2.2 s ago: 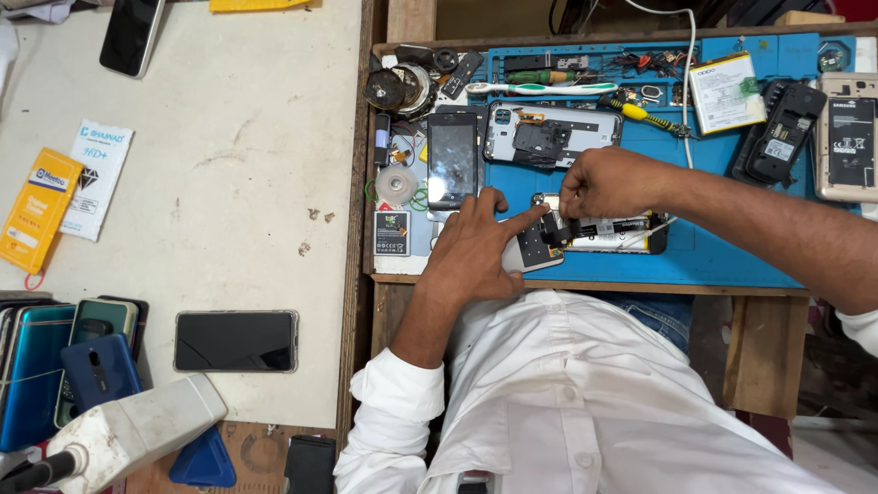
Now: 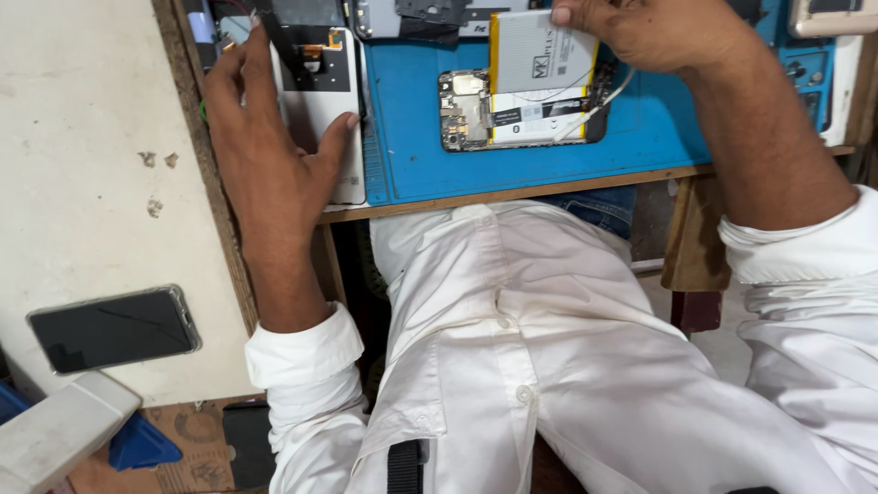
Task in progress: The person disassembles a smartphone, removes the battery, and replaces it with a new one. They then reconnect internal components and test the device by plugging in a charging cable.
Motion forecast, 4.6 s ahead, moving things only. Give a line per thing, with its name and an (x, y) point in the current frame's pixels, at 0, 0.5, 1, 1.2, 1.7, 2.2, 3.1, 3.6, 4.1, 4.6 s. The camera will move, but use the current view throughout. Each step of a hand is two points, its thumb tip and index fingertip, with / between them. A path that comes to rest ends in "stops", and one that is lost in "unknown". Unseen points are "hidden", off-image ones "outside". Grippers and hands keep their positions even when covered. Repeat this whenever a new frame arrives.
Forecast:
grey and orange spare battery: (542, 52) (541, 49) (540, 47) (539, 45) (539, 46) (539, 49) (547, 41) (570, 23) (595, 3) outside
left hand: (347, 125)/(258, 38) (462, 122)/(461, 89) (480, 103)/(480, 91) (468, 102)/(474, 91) (480, 91)/(472, 83) (478, 92)/(471, 89) (481, 88)/(475, 80) (471, 136)/(462, 68) (474, 171)/(469, 83) (469, 169)/(472, 87)

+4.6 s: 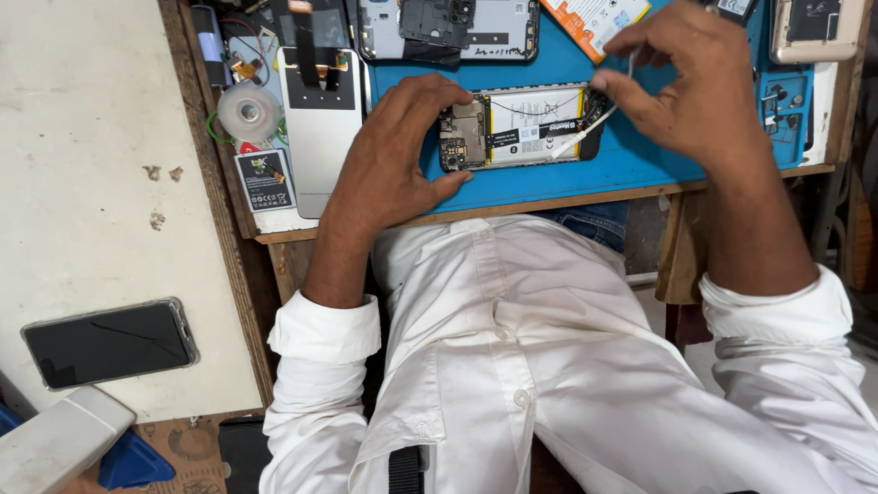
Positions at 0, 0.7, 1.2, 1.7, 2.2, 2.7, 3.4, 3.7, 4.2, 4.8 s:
opened phone chassis: (521, 128) (524, 126) (521, 127) (526, 125) (491, 120) (494, 124) (503, 128) (496, 127) (511, 115) (506, 121)
white charging cable: (598, 122) (598, 122) (601, 125) (621, 152) stops
black plastic speaker cover: (590, 144) (590, 144) (590, 144) (590, 144) (584, 161) (593, 163) (595, 163) (606, 172) (598, 171) (598, 171)
small charging circuit board: (598, 100) (617, 65) (618, 65) (610, 81) (602, 58) (595, 59) (590, 56) (590, 61) (586, 82) (578, 89)
left hand: (463, 180)/(465, 100) (463, 178)/(465, 111) (464, 181)/(461, 113) (469, 175)/(464, 97) (567, 167)/(582, 118) (587, 185)/(588, 134) (588, 171)/(594, 151) (583, 177)/(596, 161) (499, 143)/(495, 115) (467, 126)/(477, 113)
right hand: (601, 75)/(618, 52) (619, 77)/(617, 55) (618, 77)/(620, 58) (610, 99)/(607, 76) (604, 71)/(599, 47) (601, 70)/(589, 43) (592, 72)/(591, 45) (589, 78)/(581, 53) (588, 93)/(584, 65) (585, 97)/(578, 74)

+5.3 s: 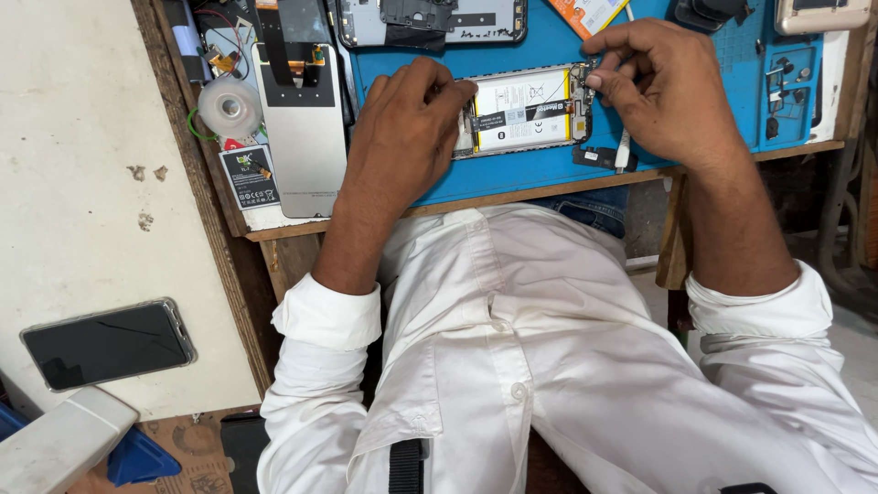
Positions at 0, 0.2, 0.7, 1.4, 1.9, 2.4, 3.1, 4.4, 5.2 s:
opened phone chassis: (512, 111) (513, 110) (531, 113) (535, 114) (525, 110) (519, 107) (530, 111) (506, 116) (444, 2)
small charging circuit board: (586, 70) (592, 61) (590, 63) (585, 75) (583, 79) (584, 81) (583, 87) (583, 99) (525, 53)
left hand: (454, 112)/(469, 88) (458, 116)/(470, 97) (527, 104)/(529, 81) (526, 72)/(526, 52) (511, 107)/(498, 107) (498, 85)/(495, 70) (523, 77)/(520, 69) (450, 179)/(437, 75) (511, 74)/outside
right hand: (599, 72)/(596, 53) (601, 71)/(602, 50) (596, 70)/(605, 49) (593, 80)/(596, 59) (589, 87)/(589, 62) (592, 85)/(595, 72) (591, 89)/(596, 72) (581, 158)/(576, 67) (492, 106)/(558, 6)

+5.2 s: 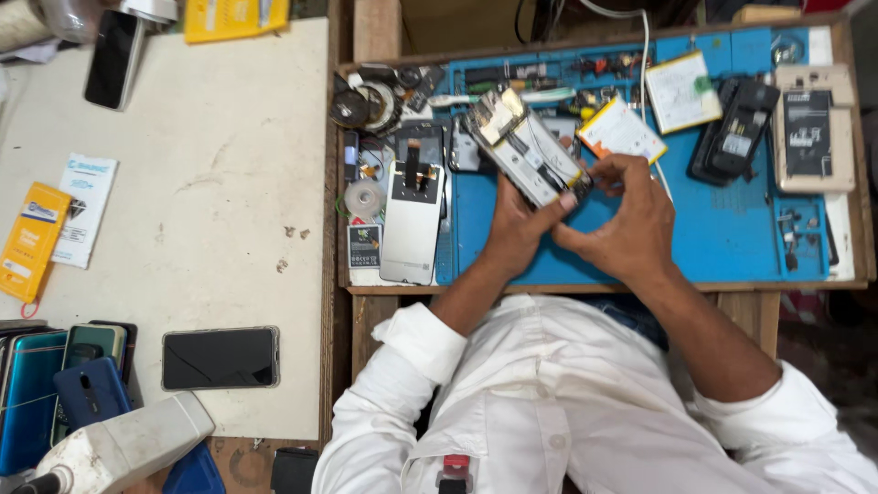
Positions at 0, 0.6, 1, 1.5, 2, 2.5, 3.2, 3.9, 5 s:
opened phone chassis: (528, 151) (528, 142) (530, 144) (558, 155) (558, 158) (532, 154) (531, 153) (545, 169) (553, 180)
small charging circuit board: (580, 185) (577, 194) (582, 195) (588, 211) (591, 216) (581, 205) (580, 203) (576, 211) hidden
left hand: (569, 197)/(538, 138) (567, 202)/(539, 139) (570, 206)/(546, 147) (583, 219)/(566, 160) (585, 219)/(572, 158) (571, 214)/(549, 151) (573, 211)/(556, 155) (525, 174)/(564, 156) (542, 184)/(572, 166)
right hand: (554, 217)/(604, 159) (589, 188)/(593, 164) (596, 176)/(597, 165) (572, 162)/(599, 136) (602, 154)/(606, 154) (636, 149)/(637, 150) (591, 198)/(590, 181) (574, 230)/(583, 211) (566, 243)/(569, 228)

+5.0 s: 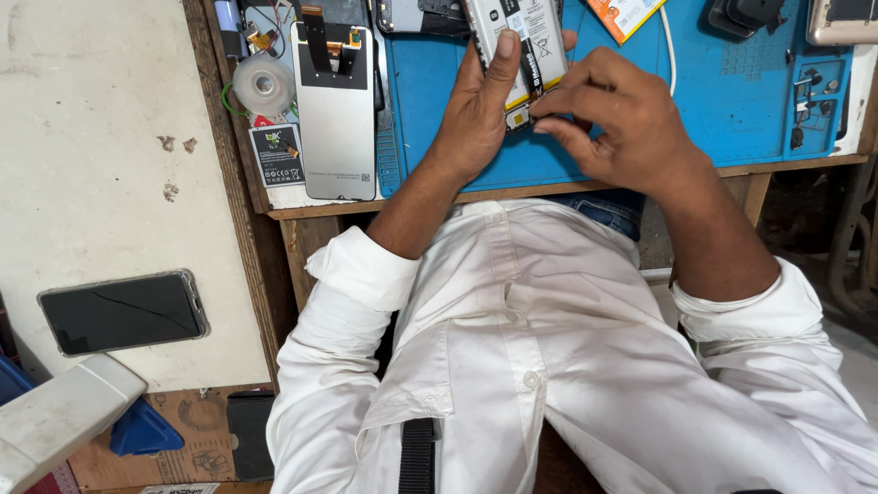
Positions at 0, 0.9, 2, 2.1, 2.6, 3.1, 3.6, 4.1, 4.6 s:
opened phone chassis: (519, 41) (499, 36) (491, 42) (491, 41) (488, 37) (495, 36) (494, 37) (478, 16) (506, 12)
small charging circuit board: hidden (540, 89) (547, 83) (547, 82) (536, 90) (535, 91) (532, 90) (532, 87) (551, 117)
left hand: (504, 47)/(543, 16) (472, 26)/(510, 0) (506, 63)/(510, 9) (506, 63)/(509, 9) (492, 44)/(510, 4) (495, 45)/(510, 8) (493, 45)/(509, 5) (500, 37)/outside (525, 57)/(522, 7)
right hand: (536, 133)/(540, 112) (533, 119)/(520, 107) (557, 96)/(538, 99) (550, 98)/(542, 98) (539, 107)/(554, 85) (541, 102)/(551, 72) (536, 91)/(546, 70) (552, 89)/(549, 67) outside

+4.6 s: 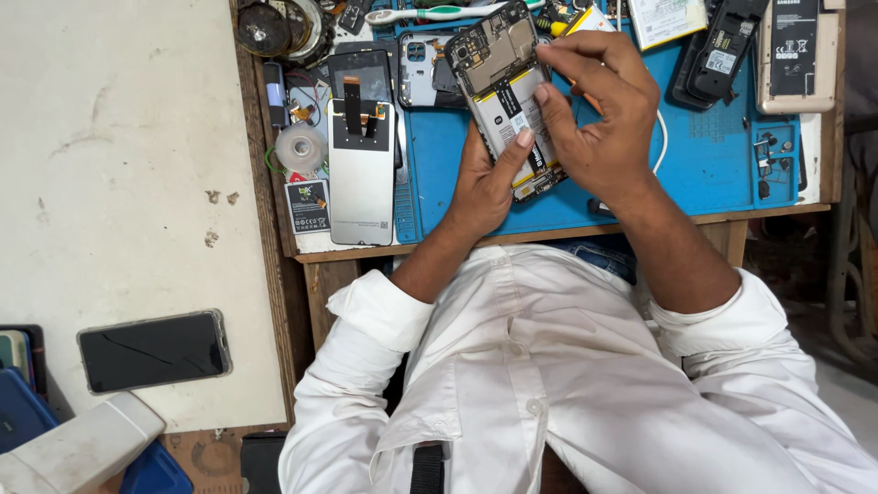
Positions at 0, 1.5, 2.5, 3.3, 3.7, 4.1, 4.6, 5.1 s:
opened phone chassis: (508, 99) (517, 107) (518, 111) (516, 110) (527, 112) (540, 120) stops
small charging circuit board: (547, 180) (544, 185) (546, 184) (546, 189) (554, 182) (553, 199) stops
left hand: (524, 132)/(520, 95) (541, 145)/(525, 97) (542, 149)/(521, 91) (540, 154)/(519, 92) (544, 146)/(532, 85) (544, 160)/(550, 96) (546, 154)/(557, 84) (543, 153)/(557, 87)
right hand: (540, 85)/(545, 47) (538, 100)/(525, 76) (537, 96)/(528, 80) (541, 107)/(519, 84) (545, 92)/(547, 65) (553, 82)/(541, 6) (542, 81)/(535, 18) (540, 81)/(536, 18)

